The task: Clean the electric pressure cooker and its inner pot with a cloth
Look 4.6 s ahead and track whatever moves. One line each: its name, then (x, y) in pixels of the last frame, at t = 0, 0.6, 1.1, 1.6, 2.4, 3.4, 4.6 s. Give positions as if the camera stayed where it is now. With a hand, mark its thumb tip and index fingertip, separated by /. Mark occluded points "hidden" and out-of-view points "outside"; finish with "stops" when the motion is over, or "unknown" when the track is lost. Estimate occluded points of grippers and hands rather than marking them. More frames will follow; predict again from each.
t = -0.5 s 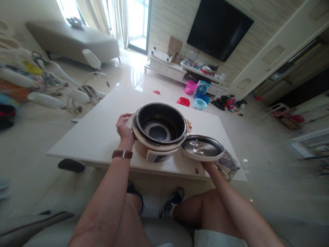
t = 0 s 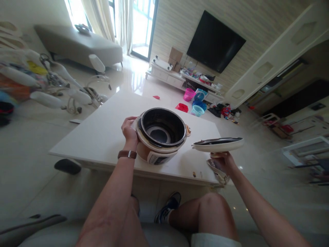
beige electric pressure cooker body: (161, 139) (161, 139) (159, 145) (158, 146) (159, 147) (156, 147) (165, 142)
cream and maroon cooker lid: (218, 145) (206, 116) (168, 120) (160, 126) (162, 127) (160, 127) (169, 125)
left hand: (132, 121)/(135, 120) (133, 121)/(135, 119) (132, 121)/(136, 119) (132, 119)/(135, 117) (131, 118)/(135, 117) (134, 118)/(135, 117) (139, 121)/(138, 117)
right hand: (216, 154)/(219, 151) (215, 112)/(217, 102) (175, 111)/(166, 104) (163, 116)/(152, 107) (167, 120)/(157, 111) (158, 114)/(159, 111) (167, 116)/(165, 112)

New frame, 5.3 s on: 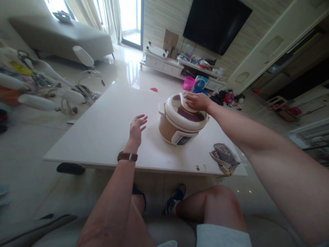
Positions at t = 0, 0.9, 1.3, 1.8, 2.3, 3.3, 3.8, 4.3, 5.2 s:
beige electric pressure cooker body: (180, 128) (183, 124) (183, 125) (185, 125) (186, 125) (187, 124) (189, 124) (191, 124) (201, 126)
cream and maroon cooker lid: (186, 112) (188, 107) (188, 108) (189, 107) (190, 107) (191, 106) stops
brown and beige patterned cloth: (225, 158) (225, 158) (225, 158) (225, 158) (225, 158) (225, 158) (225, 158) (225, 158) (215, 152)
left hand: (143, 119)/(145, 116) (166, 130)/(167, 129) (174, 136)/(171, 128) (178, 137)/(175, 126) (174, 134)/(174, 128) (172, 132)/(173, 128) (172, 133)/(173, 128) (172, 132)/(173, 129) (194, 146)/(193, 145)
right hand: (185, 103)/(183, 99) (204, 133)/(204, 126) (191, 140)/(190, 132) (190, 138)/(189, 130) (189, 138)/(189, 130) (189, 139)/(190, 131) (190, 139)/(190, 131) (194, 142)/(194, 134) (223, 150)/(223, 148)

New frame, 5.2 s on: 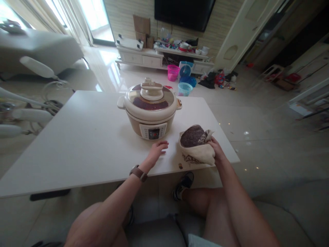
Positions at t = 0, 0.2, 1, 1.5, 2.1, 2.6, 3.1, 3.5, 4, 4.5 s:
brown and beige patterned cloth: (197, 145) (186, 158) (179, 152) (183, 164) (186, 172) (134, 202) (132, 180) (161, 175) (162, 178) (181, 208)
left hand: (167, 145)/(168, 144) (172, 147)/(176, 148) (166, 145)/(166, 143) (166, 155)/(164, 140) (139, 139)/(150, 136) unknown
right hand: (204, 141)/(205, 139) (193, 145)/(193, 147) (198, 149)/(196, 146) (204, 159)/(195, 156) (221, 154)/(225, 156) (221, 176)/(218, 172) (221, 150)/(217, 149) (234, 141)/(236, 145) (242, 133)/(249, 136) (228, 132)/(235, 132)

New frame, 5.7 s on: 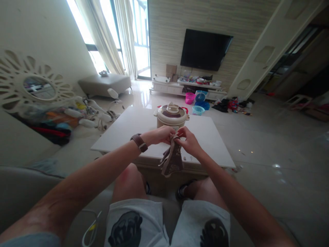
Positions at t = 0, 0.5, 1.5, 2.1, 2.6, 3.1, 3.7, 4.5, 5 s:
brown and beige patterned cloth: (173, 156) (176, 160) (189, 149) (191, 153) (196, 149) (211, 121) (199, 150) (196, 149) (196, 150)
left hand: (177, 136)/(177, 137) (174, 152)/(176, 147) (179, 143)/(178, 144) (169, 149)/(174, 149) (173, 142)/(170, 144) (192, 108)/(194, 109) (186, 149)/(186, 152) (184, 147)/(186, 144) (184, 148)/(186, 144)
right hand: (174, 139)/(176, 134) (190, 136)/(190, 136) (199, 126)/(204, 129) (211, 129)/(215, 127) (225, 136)/(228, 138) (244, 113)/(247, 117) (222, 156)/(222, 160) (206, 147)/(204, 144) (205, 146)/(207, 146)

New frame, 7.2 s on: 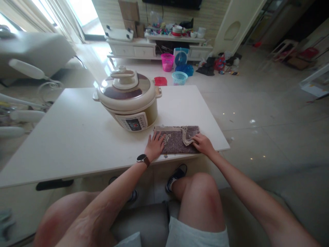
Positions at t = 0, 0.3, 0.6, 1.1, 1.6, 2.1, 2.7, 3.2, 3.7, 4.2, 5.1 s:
brown and beige patterned cloth: (177, 140) (178, 140) (178, 141) (165, 140) (165, 141) (152, 155) (68, 89) (108, 84) (110, 89) (102, 114) (90, 108)
left hand: (163, 143)/(165, 135) (163, 143)/(164, 135) (164, 145)/(165, 138) (144, 144)/(145, 139) (144, 149)/(147, 147) (147, 157)/(152, 160) (94, 106)/(85, 90) (119, 96)/(108, 81) (122, 103)/(113, 87) (111, 115)/(113, 113) (81, 105)/(85, 97)
right hand: (193, 141)/(192, 141) (200, 134)/(204, 136) (196, 145)/(202, 148) (164, 145)/(166, 139) (170, 160)/(161, 146) (153, 167)/(149, 158) (150, 125)/(151, 120) (152, 117)/(152, 113) (151, 117)/(151, 114) (148, 120)/(150, 115) (171, 101)/(163, 97)

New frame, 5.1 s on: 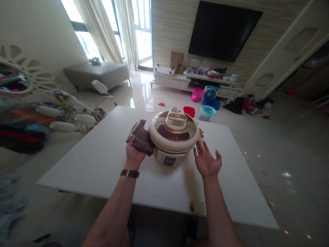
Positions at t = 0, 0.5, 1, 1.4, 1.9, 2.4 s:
brown and beige patterned cloth: (140, 137) (141, 144) (167, 138) (156, 128) (158, 123) (180, 141)
left hand: (136, 135)/(140, 128) (136, 141)/(140, 133) (179, 160)/(177, 144) (163, 142)/(157, 131) (169, 133)/(166, 123) (195, 161)/(199, 142)
right hand: (214, 150)/(206, 143) (223, 156)/(210, 149) (217, 156)/(210, 148) (215, 155)/(209, 147) stops

